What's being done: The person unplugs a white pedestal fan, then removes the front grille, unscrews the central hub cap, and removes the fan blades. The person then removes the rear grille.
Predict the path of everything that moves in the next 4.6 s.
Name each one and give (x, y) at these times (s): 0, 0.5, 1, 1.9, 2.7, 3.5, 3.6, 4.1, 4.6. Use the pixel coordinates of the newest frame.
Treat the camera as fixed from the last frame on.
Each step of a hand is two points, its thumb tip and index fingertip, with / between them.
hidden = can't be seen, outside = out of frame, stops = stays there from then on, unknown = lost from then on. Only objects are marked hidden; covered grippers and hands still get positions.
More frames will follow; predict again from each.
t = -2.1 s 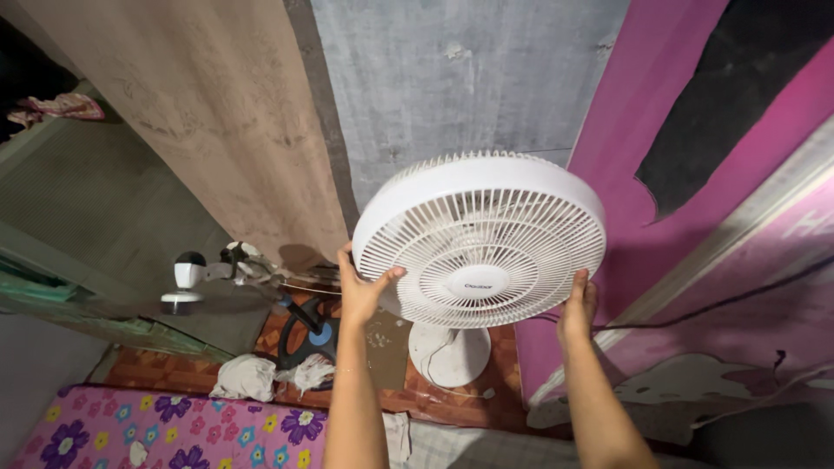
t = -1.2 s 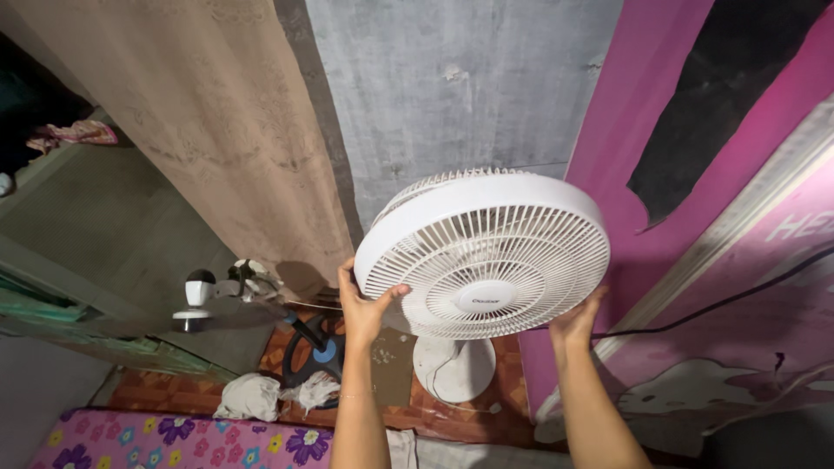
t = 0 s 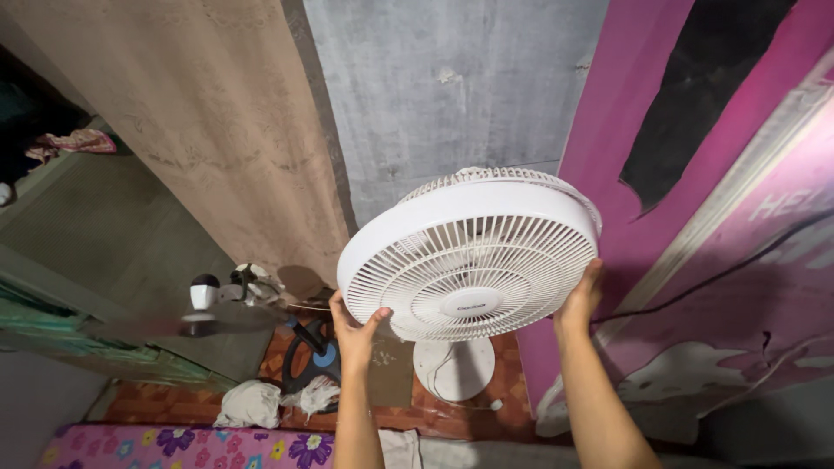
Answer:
white round front fan grille: (469, 275) (465, 304) (467, 343) (481, 428) (469, 460) stops
left hand: (389, 309)/(350, 286) (388, 325)/(355, 300) (388, 353)/(361, 330) (355, 417)/(372, 400) (393, 458)/(392, 440) (420, 466)/(427, 450) (419, 468)/(424, 450) (427, 464)/(428, 448) (428, 465)/(421, 446)
right hand: (600, 266)/(588, 257) (599, 289)/(578, 284) (603, 327)/(591, 328) (594, 380)/(570, 377) (540, 443)/(532, 428) (542, 454)/(534, 435) (541, 455)/(534, 435) (536, 455)/(535, 438) (522, 451)/(530, 435)

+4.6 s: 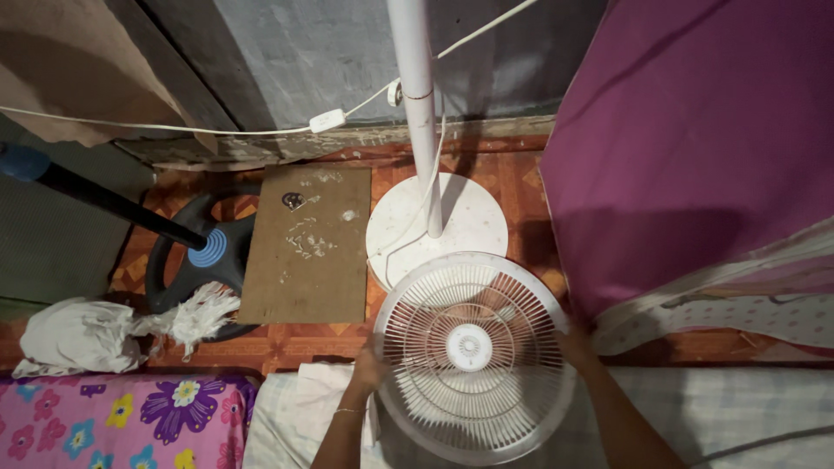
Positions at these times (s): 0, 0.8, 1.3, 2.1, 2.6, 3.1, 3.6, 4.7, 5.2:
white round front fan grille: (472, 353) (457, 350) (452, 357) (536, 213) stops
left hand: (396, 354)/(385, 329) (380, 357)/(354, 331) (382, 355)/(355, 335) (349, 185)/(281, 110) unknown
right hand: (548, 324)/(560, 300) (530, 325)/(544, 294) (529, 327)/(547, 298) (504, 216)/(528, 141) unknown

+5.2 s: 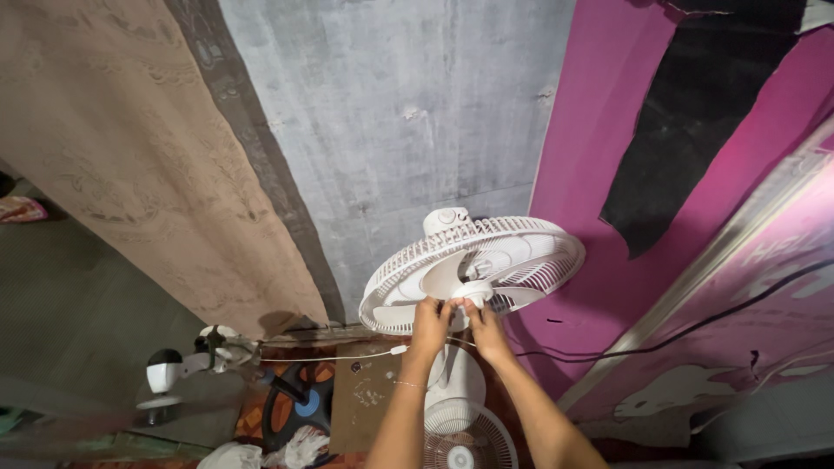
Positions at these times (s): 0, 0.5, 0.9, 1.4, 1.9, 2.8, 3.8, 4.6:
left hand: (457, 299)/(455, 303) (459, 296)/(454, 304) (459, 298)/(454, 303) (458, 299)/(458, 306) (451, 294)/(454, 304) (445, 291)/(446, 305) stops
right hand: (468, 303)/(468, 314) (469, 301)/(468, 321) (462, 306)/(478, 312) (471, 307)/(479, 311) (489, 301)/(467, 322) (452, 317)/(465, 303) (471, 303)/(455, 313) (452, 312)/(462, 299)

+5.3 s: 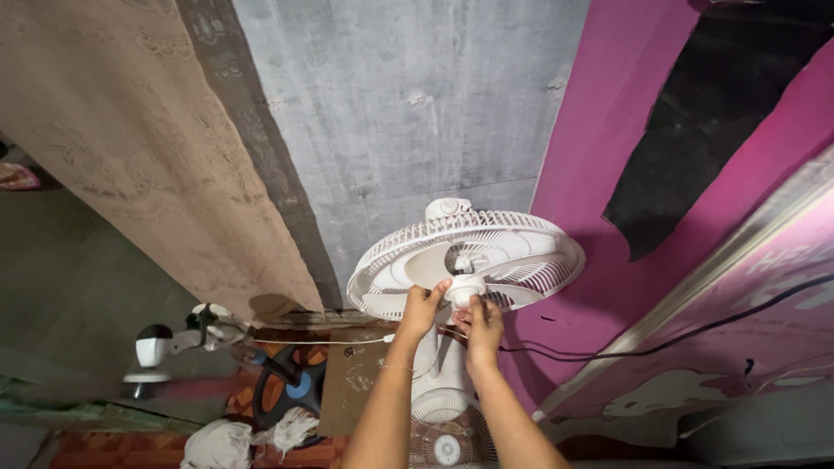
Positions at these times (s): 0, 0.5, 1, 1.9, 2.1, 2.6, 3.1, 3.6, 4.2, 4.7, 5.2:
right hand: (475, 299)/(476, 300) (472, 305)/(462, 302) (460, 314)/(482, 298) (459, 308)/(473, 298) (458, 305)/(478, 299) (479, 301)/(461, 313) (470, 305)/(462, 313) (492, 304)/(488, 309) (461, 313)/(461, 298) (457, 307)/(472, 295) (477, 299)/(479, 300)

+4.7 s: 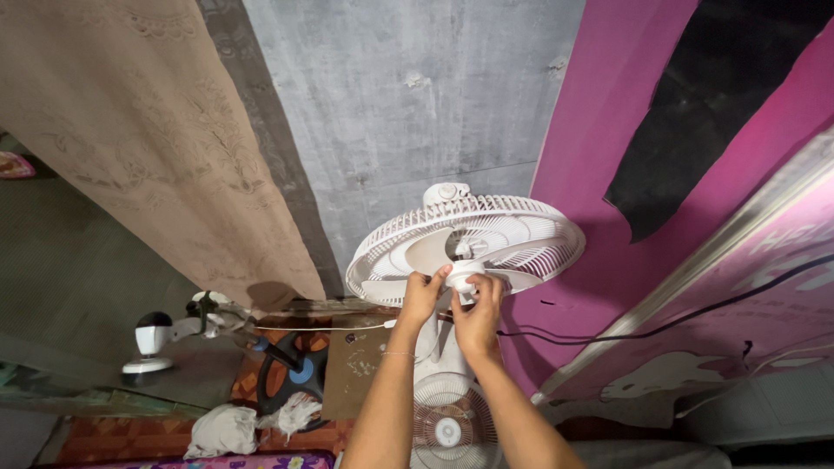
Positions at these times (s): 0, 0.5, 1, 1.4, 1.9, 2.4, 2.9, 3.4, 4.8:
right hand: (454, 293)/(469, 281) (474, 284)/(476, 286) (475, 286)/(463, 287) (481, 299)/(495, 292) (458, 299)/(459, 284) (459, 297)/(469, 281) (469, 284)/(474, 284) (470, 284)/(458, 284) (458, 298)/(457, 286)

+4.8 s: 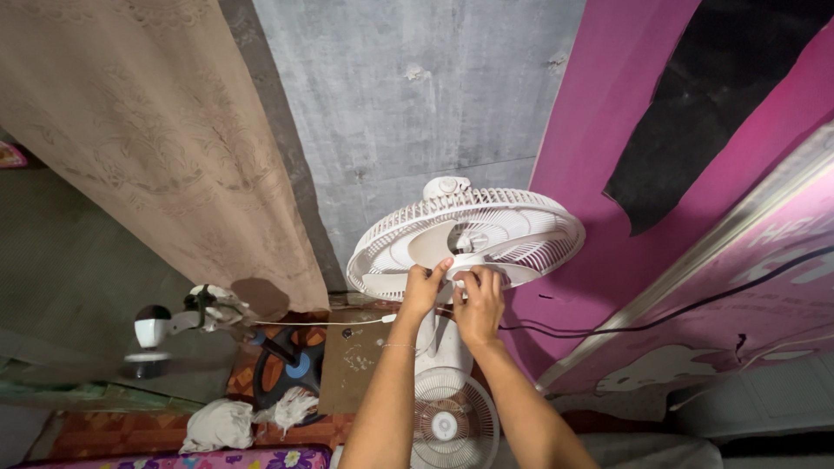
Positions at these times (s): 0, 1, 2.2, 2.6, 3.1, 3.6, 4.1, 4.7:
right hand: (458, 290)/(458, 279) (472, 277)/(455, 282) (453, 287)/(456, 268) (452, 285)/(470, 267) (474, 277)/(457, 281) (485, 280)/(449, 288) (450, 297)/(467, 269) (459, 289)/(457, 272)

